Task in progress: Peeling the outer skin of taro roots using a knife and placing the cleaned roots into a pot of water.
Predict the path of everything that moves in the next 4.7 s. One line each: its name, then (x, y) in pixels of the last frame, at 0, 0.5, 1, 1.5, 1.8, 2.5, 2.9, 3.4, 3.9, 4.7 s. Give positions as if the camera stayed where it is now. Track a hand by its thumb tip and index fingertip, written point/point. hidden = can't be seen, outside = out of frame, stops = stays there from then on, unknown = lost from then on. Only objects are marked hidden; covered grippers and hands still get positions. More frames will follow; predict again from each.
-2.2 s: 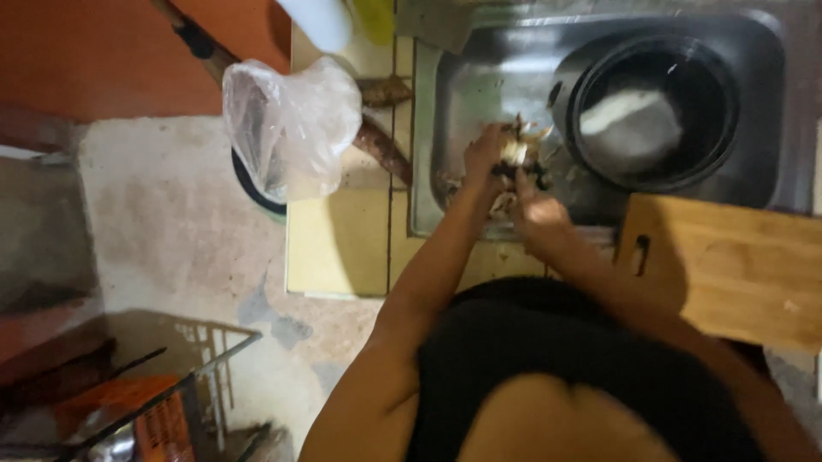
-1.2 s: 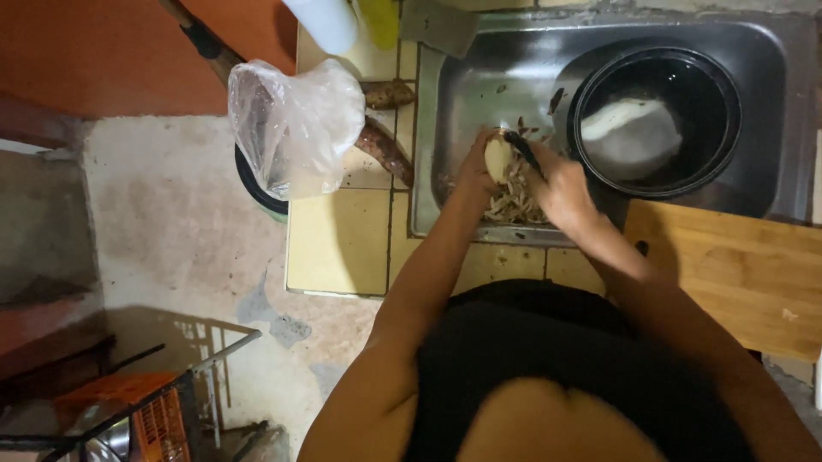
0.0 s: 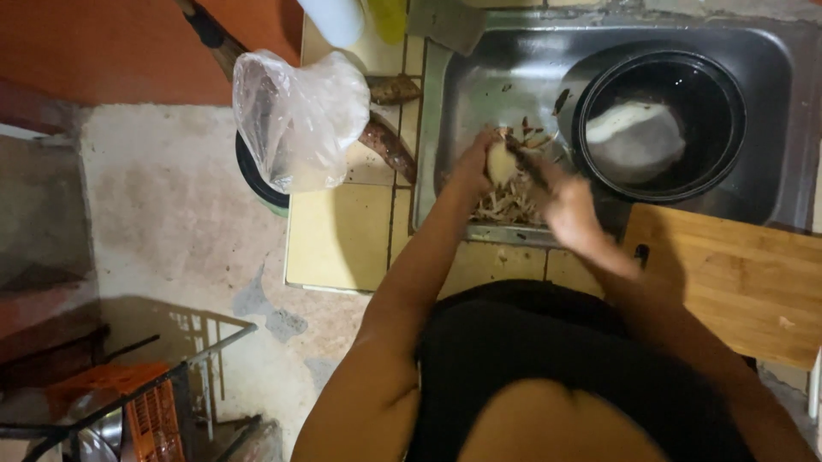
small taro root: (501, 160) (491, 153) (473, 152) (481, 163) (488, 152) (484, 152) (492, 148) (482, 149) (479, 150) (486, 152)
black peeler: (525, 163) (517, 132) (490, 183) (490, 203) (495, 160) (516, 160) (497, 173) (492, 205) (502, 210) (506, 182)
left hand: (501, 138)/(506, 149) (488, 125)/(477, 133) (466, 133)/(483, 136) (479, 126)/(489, 135) (489, 136)/(494, 144) (477, 121)/(490, 129) (485, 117)/(481, 125) (479, 116)/(486, 130) (460, 126)/(473, 136) (473, 127)/(489, 140)
right hand: (517, 187)/(517, 158) (519, 151)/(522, 136) (499, 214)/(485, 191) (498, 224)/(495, 197) (499, 191)/(496, 153) (514, 188)/(516, 168) (497, 207)/(502, 166) (497, 226)/(489, 196) (499, 232)/(494, 209) (504, 210)/(505, 173)

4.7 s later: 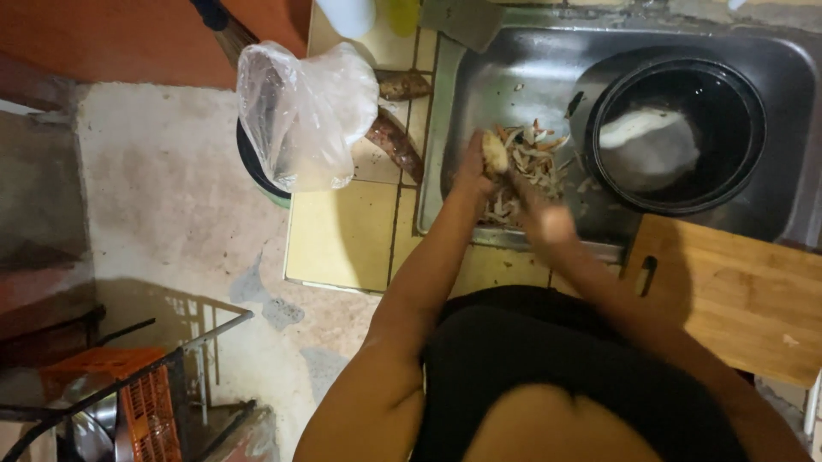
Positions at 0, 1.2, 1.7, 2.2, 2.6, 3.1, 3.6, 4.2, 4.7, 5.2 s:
small taro root: (495, 153) (509, 161) (502, 161) (504, 162) (498, 163) (501, 161) (504, 169) (506, 168) (505, 157) (491, 153)
black peeler: (516, 186) (544, 149) (533, 160) (530, 156) (522, 172) (523, 166) (533, 171) (521, 207) (517, 203) (524, 222)
left hand: (483, 127)/(498, 141) (510, 140)/(517, 150) (505, 140)/(516, 147) (495, 139)/(505, 151) (498, 136)/(507, 150) (504, 126)/(512, 141) (494, 150)/(505, 154) (506, 135)/(512, 135) (519, 173)/(508, 138) (508, 150)/(496, 136)
right hand: (513, 215)/(515, 177) (550, 167)/(546, 162) (528, 184)/(532, 179) (526, 176)/(530, 175) (521, 195)/(523, 181) (518, 195)/(529, 190) (531, 196)/(535, 185) (526, 235)/(521, 210) (523, 219)/(516, 195) (626, 148)/(620, 138)

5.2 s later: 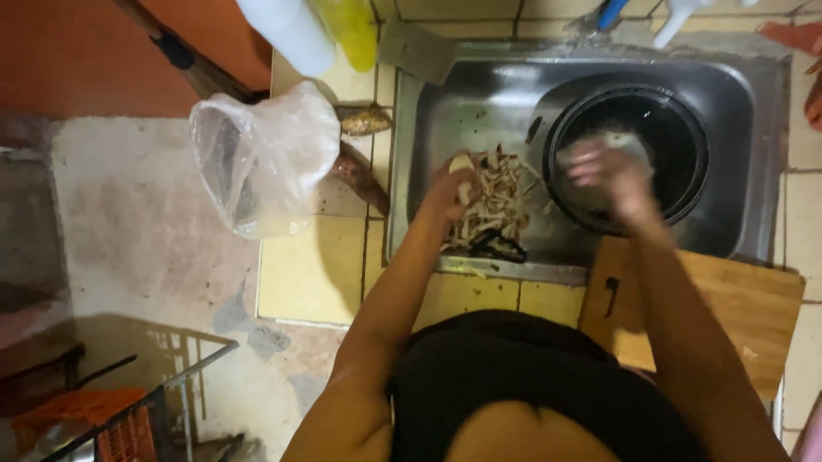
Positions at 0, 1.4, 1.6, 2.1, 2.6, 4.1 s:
small taro root: (462, 177) (505, 175) (509, 172) (477, 168) (488, 181) (496, 175)
left hand: (478, 174)/(466, 159) (500, 147)/(504, 167) (500, 147)/(510, 159) (483, 169)/(479, 145) (492, 146)/(503, 148) (506, 174)/(488, 150)
right hand: (593, 167)/(586, 158) (615, 156)/(606, 157) (531, 170)/(521, 154) (626, 129)/(611, 149) (519, 183)/(511, 160) (605, 164)/(599, 160)

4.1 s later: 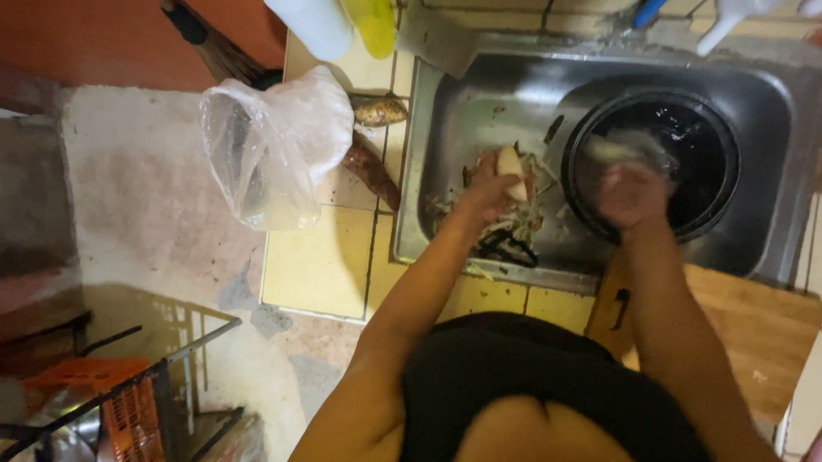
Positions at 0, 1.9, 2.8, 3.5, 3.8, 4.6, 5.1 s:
small taro root: (511, 172) (518, 193) (631, 202) stops
medium brown taro root: (378, 112) (378, 112) hidden (379, 106) (392, 90) (456, 174) (488, 191)
black peeler: (509, 248) (509, 248) (509, 248) (502, 243) (511, 237) (513, 197) (507, 232)
left hand: (521, 173)/(505, 145) (517, 166)/(517, 161) (391, 107)/(382, 66) (368, 124)/(382, 86) (395, 94)/(387, 66) (452, 139)/(457, 138) (484, 155)/(498, 151)
right hand: (624, 168)/(618, 164) (599, 180)/(586, 178) (532, 224)/(523, 200) (514, 260)/(510, 244) (532, 245)/(523, 233) (523, 212)/(521, 179) (521, 270)/(516, 242)

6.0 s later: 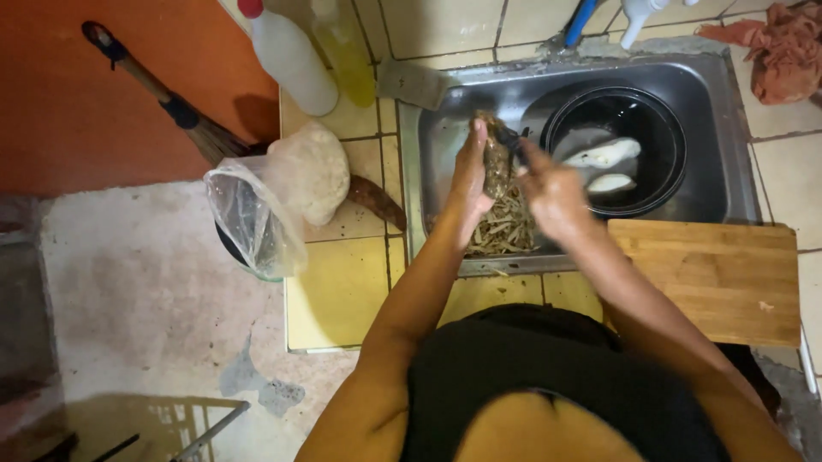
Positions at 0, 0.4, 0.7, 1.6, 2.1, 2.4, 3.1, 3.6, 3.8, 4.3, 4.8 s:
medium brown taro root: (495, 154) (482, 142) (464, 141) (491, 160) (492, 166) (487, 162) (499, 169) (487, 168) (478, 171) stops
black peeler: (511, 142) (521, 159) (483, 230) (503, 146) (502, 152) (529, 162) (507, 150) (495, 161) (501, 216) (516, 178) (511, 181)
left hand: (482, 122)/(501, 126) (465, 107)/(483, 121) (444, 118)/(457, 128) (483, 124)/(490, 139) (483, 127)/(488, 141) (478, 134)/(492, 145) (487, 133)/(494, 151) (481, 140)/(489, 157) (475, 139)/(476, 158) (474, 142)/(488, 160) (472, 138)/(486, 149)
right hand: (516, 176)/(514, 144) (517, 184)/(515, 165) (494, 241)/(488, 216) (509, 173)/(506, 160) (508, 178)/(503, 162) (517, 185)/(520, 175) (507, 183)/(505, 158) (501, 194)/(497, 172) (510, 241)/(495, 215) (513, 200)/(506, 186) (514, 209)/(507, 189)

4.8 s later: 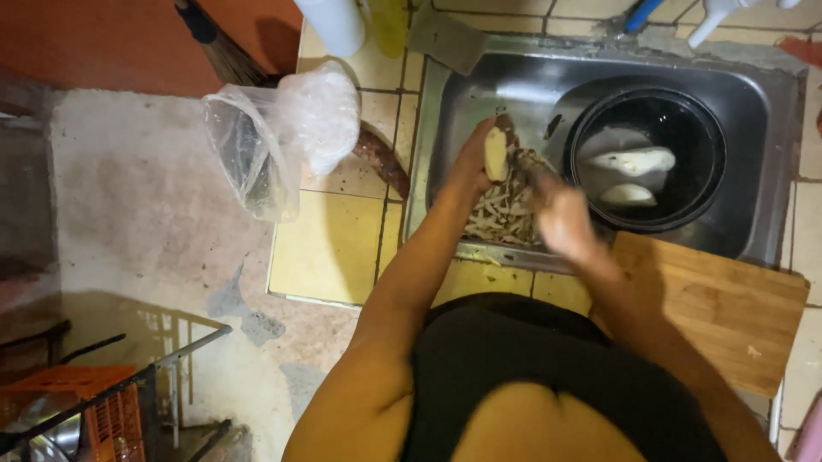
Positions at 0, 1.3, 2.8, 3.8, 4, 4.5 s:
black peeler: (528, 171) (506, 195) (522, 184) (512, 181) (535, 133) (513, 147)
left hand: (498, 116)/(511, 129) (485, 113)/(497, 136) (489, 116)/(498, 124) (481, 105)/(501, 127) (496, 116)/(520, 127) (497, 106)/(516, 120)
right hand: (524, 201)/(522, 178) (506, 209)/(505, 179) (511, 214)/(504, 182) (513, 214)/(512, 191) (529, 158)/(530, 132) (512, 184)/(512, 150)

